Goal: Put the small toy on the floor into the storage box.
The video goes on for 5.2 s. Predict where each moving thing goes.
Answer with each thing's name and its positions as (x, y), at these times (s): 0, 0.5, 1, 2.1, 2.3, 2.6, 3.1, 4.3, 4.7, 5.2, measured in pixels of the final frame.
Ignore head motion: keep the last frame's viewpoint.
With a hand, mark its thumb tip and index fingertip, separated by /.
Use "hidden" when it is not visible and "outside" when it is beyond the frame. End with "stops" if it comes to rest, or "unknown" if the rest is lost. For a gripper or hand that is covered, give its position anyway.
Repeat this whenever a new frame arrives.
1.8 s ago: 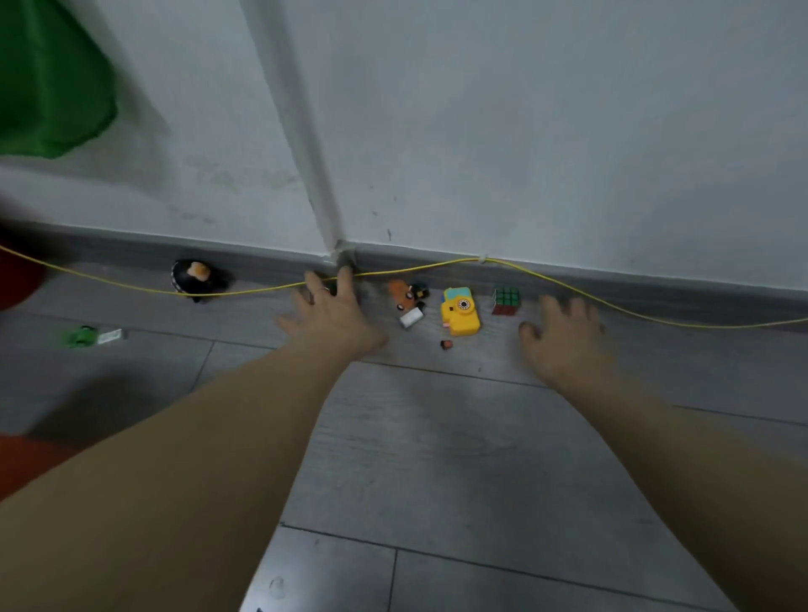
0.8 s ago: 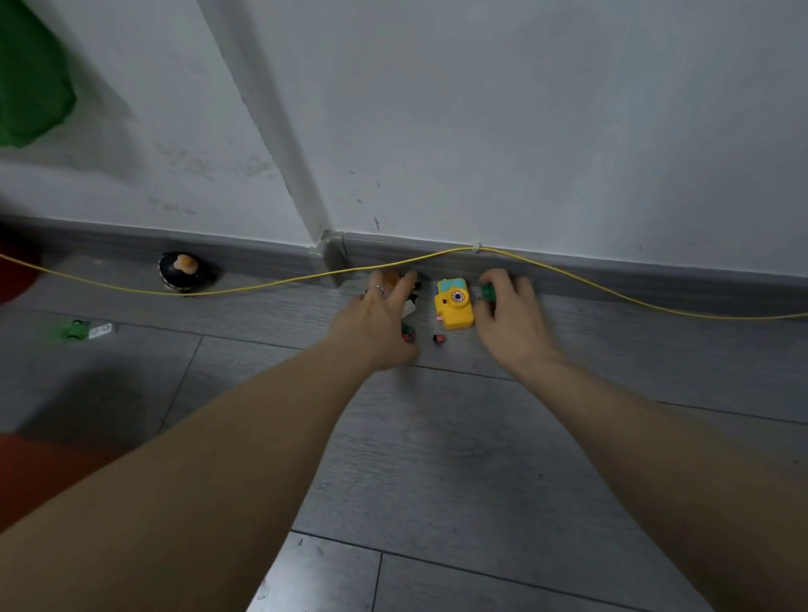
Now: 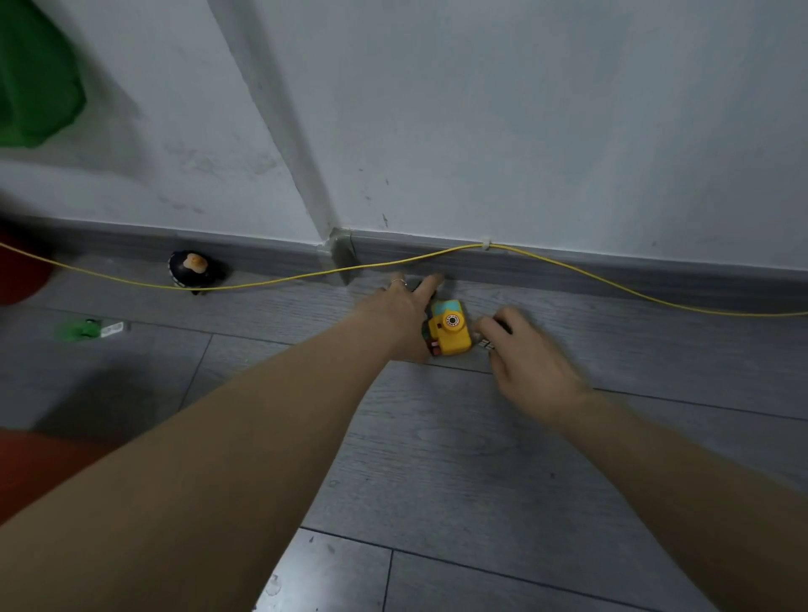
yellow toy camera: (448, 327) (448, 327) (462, 322) (439, 313) (434, 312) (433, 324) (100, 216) outside stops
puzzle cube with blue, white and green faces: (487, 338) (492, 295) hidden (468, 321) (449, 320) (439, 341) (157, 227) outside stops
left hand: (428, 357)/(436, 276) (436, 379)/(430, 330) (456, 340)/(441, 314) (354, 352)/(352, 344) (360, 351)/(358, 340) (342, 356)/(341, 348) outside outside (73, 340)/(83, 301) (113, 339)/(119, 310)
right hand: (494, 350)/(478, 333) (499, 292)/(493, 288) (449, 303)/(471, 305) (449, 323)/(451, 290) (427, 321)/(419, 290) (419, 349)/(412, 322) (26, 267)/(8, 200) (83, 311)/(105, 317) (176, 345)/(154, 309) (181, 297)/(143, 256)

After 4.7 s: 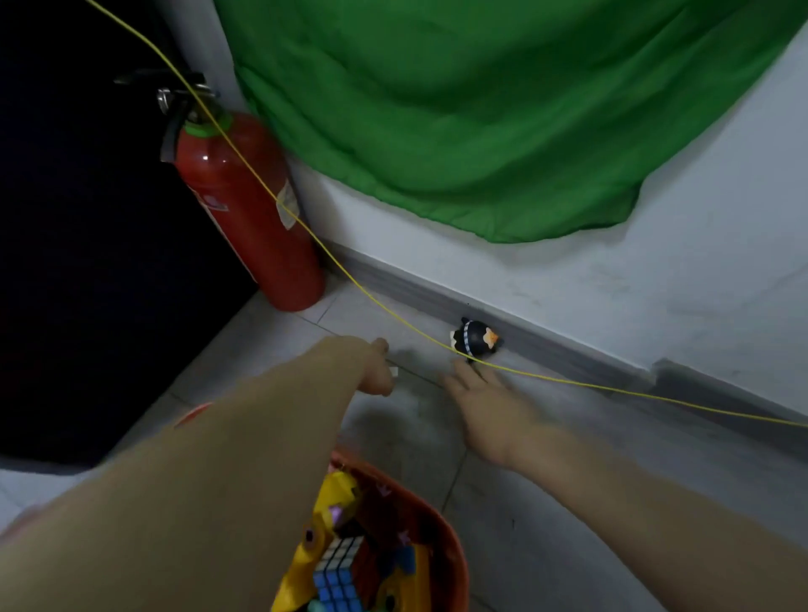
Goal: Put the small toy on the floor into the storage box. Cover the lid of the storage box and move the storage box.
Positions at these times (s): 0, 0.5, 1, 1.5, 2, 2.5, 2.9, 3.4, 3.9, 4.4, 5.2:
round black doll: (475, 338) (469, 333) (479, 322) (202, 289) (276, 438) (276, 438) (276, 438) (276, 438) (276, 438) hidden hidden
small green toy with tag: hidden hidden hidden (158, 378) (179, 492) (179, 492) (179, 492) (179, 492) (179, 492) hidden hidden
left hand: (388, 388)/(379, 342) (385, 382)/(382, 349) (387, 349)/(381, 353) (176, 350)/(173, 379) (142, 524)/(197, 456) outside outside unknown
right hand: (478, 423)/(447, 373) (476, 370)/(449, 320) (472, 350)/(468, 331) (101, 230)/(98, 316) (152, 407)/(198, 421) outside outside unknown

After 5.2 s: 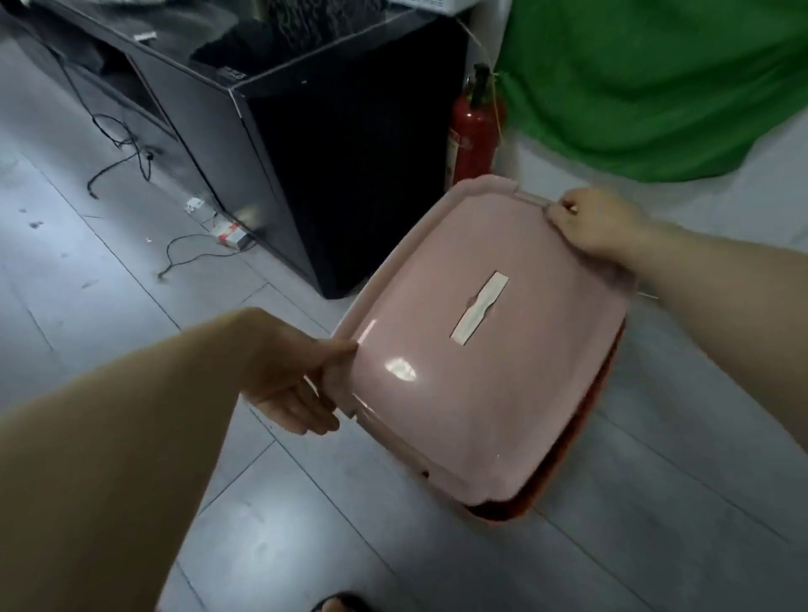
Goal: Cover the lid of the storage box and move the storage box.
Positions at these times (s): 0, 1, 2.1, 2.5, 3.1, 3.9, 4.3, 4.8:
pink box lid: (480, 334) (472, 351) hidden hidden (442, 248) (488, 328) (474, 348) (475, 354)
left hand: (358, 341)/(331, 410) (373, 359)/(368, 399) unknown
right hand: (550, 206)/(562, 222) (565, 250)/(561, 259) unknown

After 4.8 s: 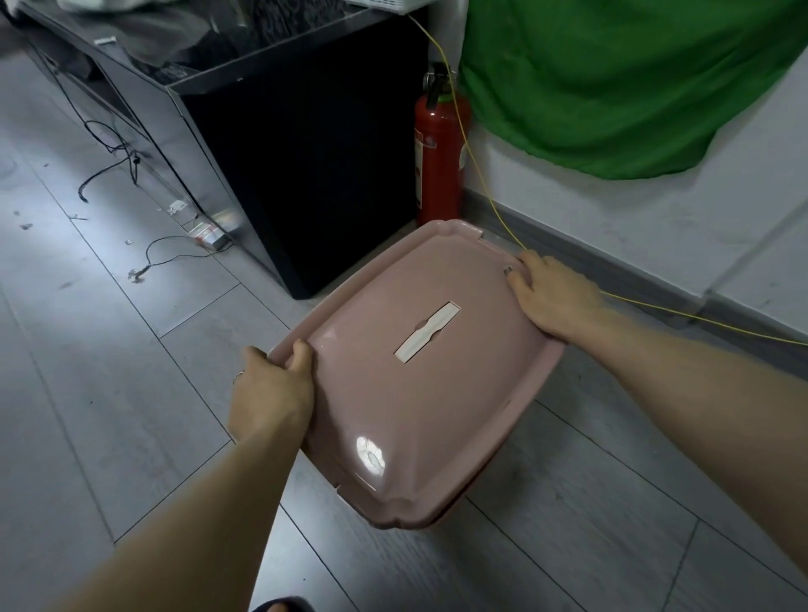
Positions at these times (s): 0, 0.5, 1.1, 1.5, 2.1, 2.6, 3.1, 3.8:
orange storage box: (454, 502) (455, 506) (456, 510) (461, 468) hidden hidden hidden hidden
pink box lid: (423, 356) (424, 359) (420, 358) (414, 355) (518, 231) hidden hidden outside
left hand: (295, 339)/(273, 366) (297, 359)/(268, 401) (301, 329)/(284, 380) (295, 338)/(293, 388) (402, 84)/(341, 158) unknown
right hand: (512, 266)/(520, 263) (505, 249)/(517, 246) (503, 264)/(516, 281) (489, 254)/(507, 276) (723, 188)/(680, 250) unknown

